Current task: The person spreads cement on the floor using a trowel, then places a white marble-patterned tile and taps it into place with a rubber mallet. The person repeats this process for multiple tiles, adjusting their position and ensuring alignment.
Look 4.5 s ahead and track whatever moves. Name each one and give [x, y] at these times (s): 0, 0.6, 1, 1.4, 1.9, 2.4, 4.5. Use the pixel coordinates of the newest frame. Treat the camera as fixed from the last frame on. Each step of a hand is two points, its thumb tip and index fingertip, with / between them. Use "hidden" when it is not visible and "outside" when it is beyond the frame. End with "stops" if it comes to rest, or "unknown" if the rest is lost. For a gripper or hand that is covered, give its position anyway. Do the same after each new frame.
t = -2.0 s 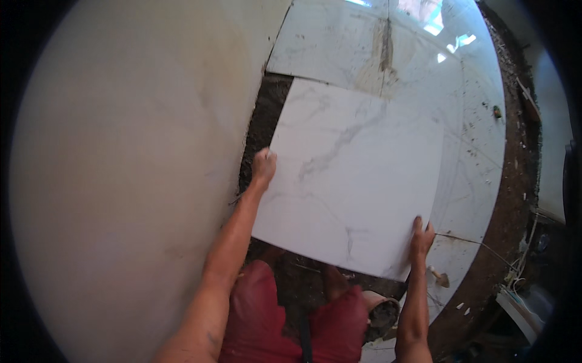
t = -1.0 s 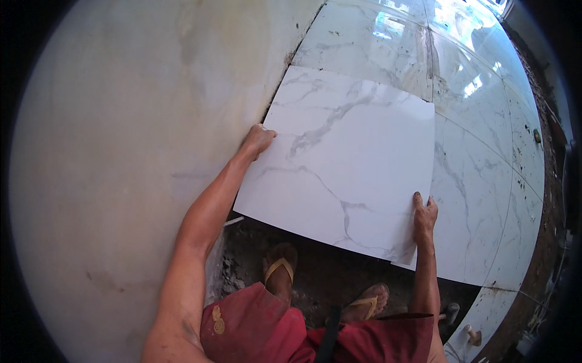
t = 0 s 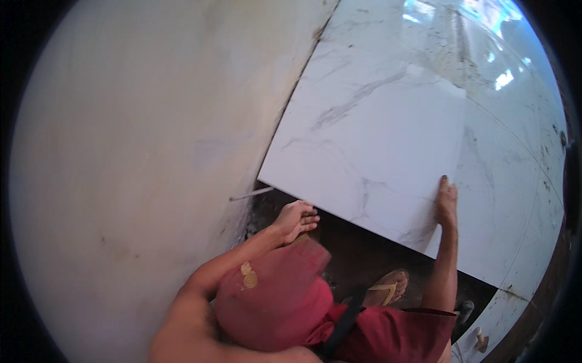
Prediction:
white marble-patterned tile with brown back: [368, 145] [375, 135] [373, 127] [371, 131] [373, 131] [371, 142] outside
left hand: [312, 205]/[311, 203] [289, 184]/[296, 184] [274, 177]/[286, 178] [266, 170]/[280, 174] [274, 176]/[288, 178] [285, 185]/[301, 189] outside
right hand: [444, 176]/[445, 184] [439, 184]/[443, 183] [442, 187]/[445, 182] [444, 189]/[444, 182] [456, 185]/[457, 180] [455, 174]/[453, 178] outside/[410, 354]

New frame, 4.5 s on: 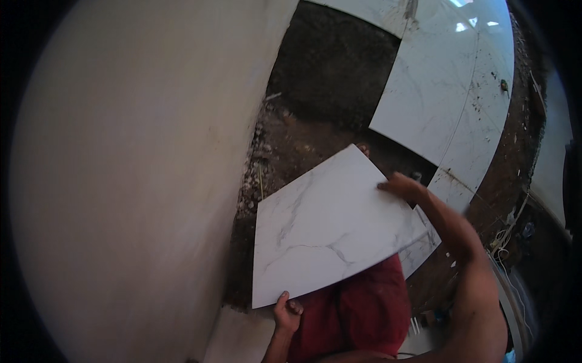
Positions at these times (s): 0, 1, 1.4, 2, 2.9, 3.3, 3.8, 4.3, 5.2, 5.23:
white marble-patterned tile with brown back: [327, 227] [240, 235] [225, 241] [227, 225] stops
steel hammer with wooden handle: hidden hidden [349, 199] [349, 199] [350, 211] [339, 222] [353, 227] [378, 238] [335, 203] [334, 203]
left hand: [284, 292]/[286, 297] [212, 283]/[217, 285] [205, 277]/[211, 278] [232, 284]/[229, 282] [284, 225]/[277, 229] [256, 216]/[253, 222] [245, 210]/[246, 213] [339, 228]/[334, 221] [319, 185]/[317, 173] [319, 187]/[317, 175]
right hand: [378, 188]/[381, 185] [239, 206]/[242, 207] [232, 202]/[238, 207] [265, 187]/[266, 186] [343, 206]/[347, 202] [324, 214]/[324, 214] [300, 235]/[298, 235] [356, 237]/[363, 227] [388, 236]/[391, 240] [388, 237]/[391, 242]

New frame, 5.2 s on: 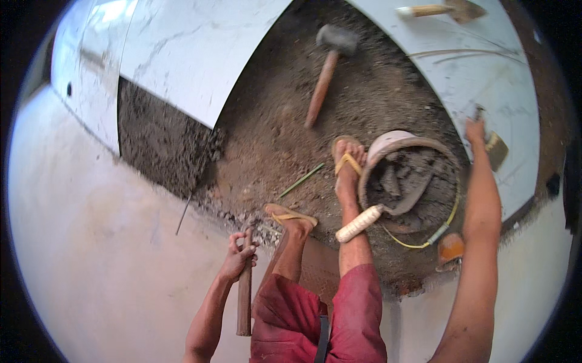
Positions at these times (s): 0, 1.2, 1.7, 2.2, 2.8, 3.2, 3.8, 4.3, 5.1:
steel hammer with wooden handle: [245, 278] [221, 342] [203, 342] [196, 322] [193, 319] [154, 274] [136, 206] [121, 198] [108, 203]
steel chisel: [476, 115] [227, 321] [203, 313] [204, 300] [199, 297] [161, 252] [105, 203] [110, 173] [114, 163]
left hand: [253, 248]/[244, 237] [224, 331]/[231, 322] [213, 316]/[218, 317] [209, 299]/[209, 282] [199, 297]/[204, 295] [157, 248]/[160, 246] [91, 206]/[92, 198] [114, 166]/[113, 165] [120, 159]/[117, 154]
right hand: [466, 117]/[478, 116] [283, 360]/[284, 350] [343, 332]/[346, 330] [291, 272]/[298, 270] [387, 352]/[391, 353] [222, 248]/[226, 236] [154, 188]/[153, 178] [146, 187]/[145, 175] [114, 180]/[114, 171]

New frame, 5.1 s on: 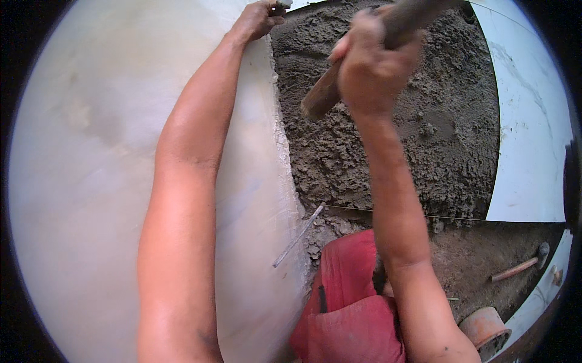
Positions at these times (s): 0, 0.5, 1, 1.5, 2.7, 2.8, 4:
steel hammer with wooden handle: [387, 32] [366, 40] [347, 43] [351, 88] [322, 75] [315, 83] [323, 42]
steel chisel: [277, 8] [279, 12] [273, 15] [272, 13] [263, 19] [261, 22] [271, 14]
left hand: [285, 18]/[289, 8] [282, 19]/[283, 10] [283, 22]/[278, 14] [280, 15]/[274, 10] [269, 8]/[267, 7] [264, 3]/[264, 5] [283, 12]/[276, 11]
right hand: [352, 26]/[367, 17] outside outside [329, 6]/outside [301, 28]/[317, 23] [301, 5]/[317, 2] [312, 38]/[328, 37]

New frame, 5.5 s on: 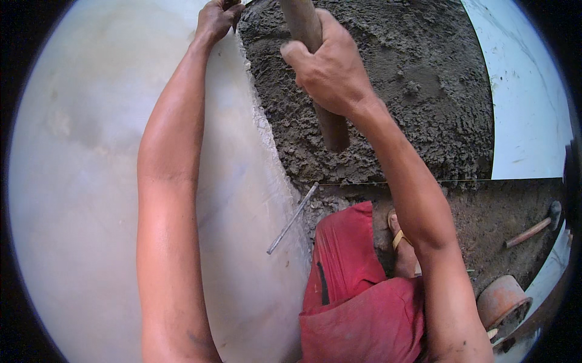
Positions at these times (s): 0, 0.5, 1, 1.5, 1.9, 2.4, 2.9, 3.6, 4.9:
steel hammer with wooden handle: [307, 41] [286, 38] [286, 24] [284, 29] [282, 42] [288, 66] [289, 38] [288, 17] [293, 52]
steel chisel: [234, 14] [232, 15] [231, 16] [235, 15] [226, 15] [236, 23] [238, 21] [248, 21] [239, 18]
left hand: [237, 5]/[236, 1] [243, 12]/[241, 10] [241, 12]/[237, 10] [240, 12]/[235, 12] [247, 9]/[242, 7] [235, 14]/[233, 11] [243, 6]/[239, 4] [248, 9]/[246, 7] [253, 4]/[243, 0]
right hand: [290, 44]/[298, 27] [270, 38]/[281, 32] [271, 23]/[284, 26] [254, 29]/[269, 34] [273, 38]/[288, 36] outside outside outside outside

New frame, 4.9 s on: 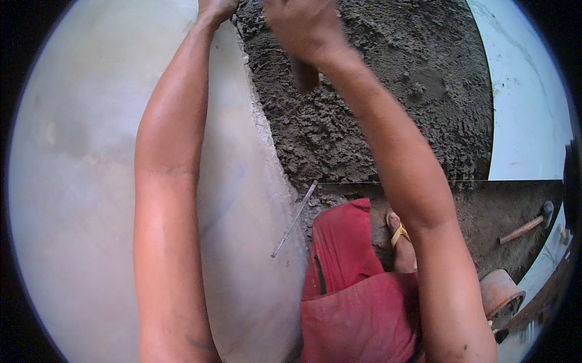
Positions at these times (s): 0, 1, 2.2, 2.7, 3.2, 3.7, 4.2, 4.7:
steel hammer with wooden handle: [300, 50] [282, 33] [358, 75] [343, 76] [341, 91] [320, 62] [315, 67] [307, 100]
steel chisel: [235, 13] [233, 26] [243, 29] [240, 33] [234, 32] [234, 34] [234, 32] [237, 37]
left hand: outside outside [257, 22]/[261, 20] [250, 28]/[251, 23] [241, 27]/[235, 23] [242, 34]/[233, 28] stops
right hand: outside outside outside outside outside [284, 35]/[298, 26] [292, 56]/[305, 60] [288, 87]/[300, 88]

